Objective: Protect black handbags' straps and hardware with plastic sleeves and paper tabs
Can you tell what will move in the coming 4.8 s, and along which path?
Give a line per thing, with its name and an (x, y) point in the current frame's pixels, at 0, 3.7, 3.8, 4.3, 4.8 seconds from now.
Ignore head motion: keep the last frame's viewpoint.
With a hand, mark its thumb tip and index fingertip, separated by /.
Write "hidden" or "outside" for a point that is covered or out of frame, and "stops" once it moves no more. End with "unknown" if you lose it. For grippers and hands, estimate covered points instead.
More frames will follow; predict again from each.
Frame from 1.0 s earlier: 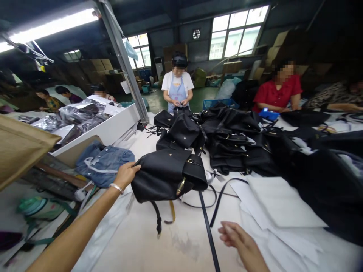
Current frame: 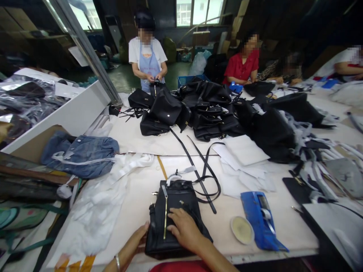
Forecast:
black handbag with gold zipper: (176, 218) (154, 235) (149, 238) (170, 219) (176, 218)
right hand: (171, 228)/(167, 216) (129, 210)/(127, 211) (128, 210)/(126, 210) (139, 221)/(135, 208) (149, 212)/(152, 212)

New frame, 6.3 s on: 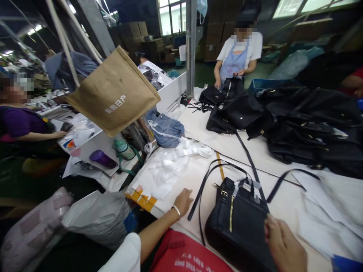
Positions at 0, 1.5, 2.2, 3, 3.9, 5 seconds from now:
black handbag with gold zipper: (241, 225) (241, 225) (241, 225) (241, 225) (241, 225) (235, 214)
clear plastic strap sleeve: hidden (160, 198) (168, 197) (173, 191) (177, 197) (171, 196)
left hand: (191, 199)/(193, 191) (157, 184)/(157, 184) (165, 185)/(164, 188) (170, 188)/(171, 190) (177, 195)/(178, 195) (174, 191)/(175, 191)

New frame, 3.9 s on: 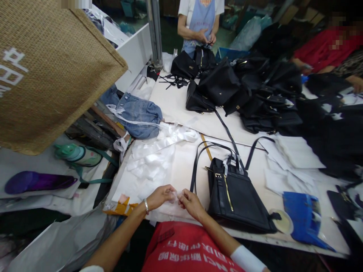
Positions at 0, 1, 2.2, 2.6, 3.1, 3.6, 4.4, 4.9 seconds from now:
black handbag with gold zipper: (236, 196) (235, 197) (236, 197) (236, 197) (236, 196) (237, 196) (235, 192) (231, 189)
clear plastic strap sleeve: (176, 199) (168, 200) (173, 194) (175, 196) (177, 195) (180, 191) (190, 181) (182, 179)
left hand: (175, 198)/(176, 196) (170, 194)/(170, 191) (175, 194)/(174, 189) (178, 192)/(176, 190) (180, 188)/(176, 190) (182, 186)/(179, 187) (194, 175)/(194, 176) (195, 170)/(194, 171)
right hand: (179, 195)/(181, 200) (184, 188)/(186, 190) (184, 185)/(185, 185) (185, 185)/(186, 186) (185, 184)/(184, 188) (187, 181)/(188, 185) (201, 176)/(199, 174) (198, 176)/(196, 175)

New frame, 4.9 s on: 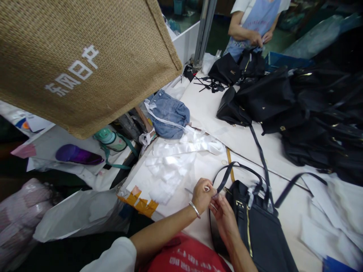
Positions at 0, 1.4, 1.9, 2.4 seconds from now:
black handbag with gold zipper: (258, 231) (237, 197) stops
clear plastic strap sleeve: (199, 195) (195, 176) stops
clear plastic strap sleeve: hidden (186, 227) (177, 235) (189, 218)
left hand: (216, 191)/(215, 192) (184, 202)/(179, 206) (188, 210)/(181, 215) (195, 218)/(191, 215)

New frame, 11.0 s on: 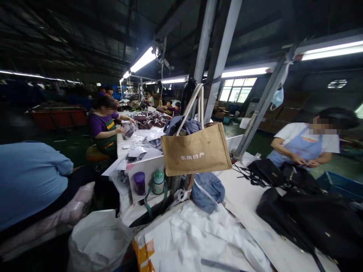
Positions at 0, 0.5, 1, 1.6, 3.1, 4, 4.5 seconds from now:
clear plastic strap sleeve: (218, 264) (218, 264) (218, 264) (218, 264) (244, 270) outside outside

